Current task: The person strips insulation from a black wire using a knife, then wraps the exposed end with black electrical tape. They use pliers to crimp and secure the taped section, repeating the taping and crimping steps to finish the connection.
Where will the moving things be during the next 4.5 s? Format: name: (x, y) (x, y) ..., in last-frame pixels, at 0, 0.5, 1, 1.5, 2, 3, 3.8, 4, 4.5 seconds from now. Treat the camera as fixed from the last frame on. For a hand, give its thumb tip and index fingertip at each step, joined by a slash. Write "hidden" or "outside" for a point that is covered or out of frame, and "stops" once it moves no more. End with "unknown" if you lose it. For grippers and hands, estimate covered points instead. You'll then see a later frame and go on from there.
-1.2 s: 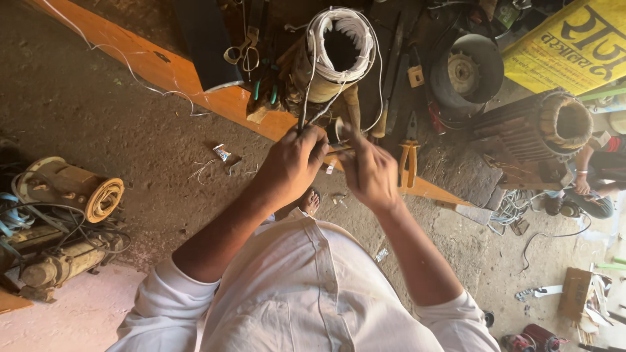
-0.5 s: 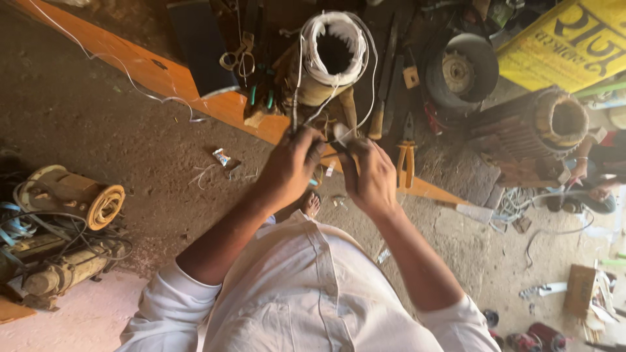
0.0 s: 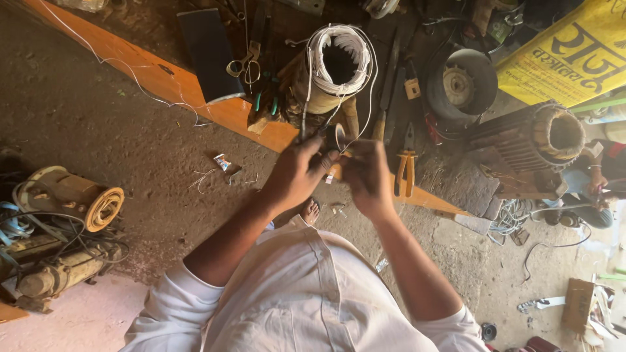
black electrical tape roll: (339, 137) (339, 131) (336, 135) (343, 153) (367, 144) (413, 126) stops
black and white motor lead wires: (307, 132) (303, 128) (299, 127) (309, 127) (316, 136) (324, 141) stops
left hand: (334, 154)/(331, 143) (331, 152)/(327, 148) (329, 154)/(325, 150) (332, 153)/(328, 147) (333, 149)/(334, 148) (300, 128)/(297, 129) (271, 74)/(276, 59) (279, 63)/(278, 57) (285, 51)/(277, 43)
right hand: (349, 159)/(356, 148) (360, 153)/(369, 147) (363, 158)/(366, 144) (337, 162)/(344, 145) (342, 169)/(336, 163) (396, 143)/(400, 131) (378, 215)/(380, 210) (363, 207)/(366, 202) (354, 197)/(356, 192)

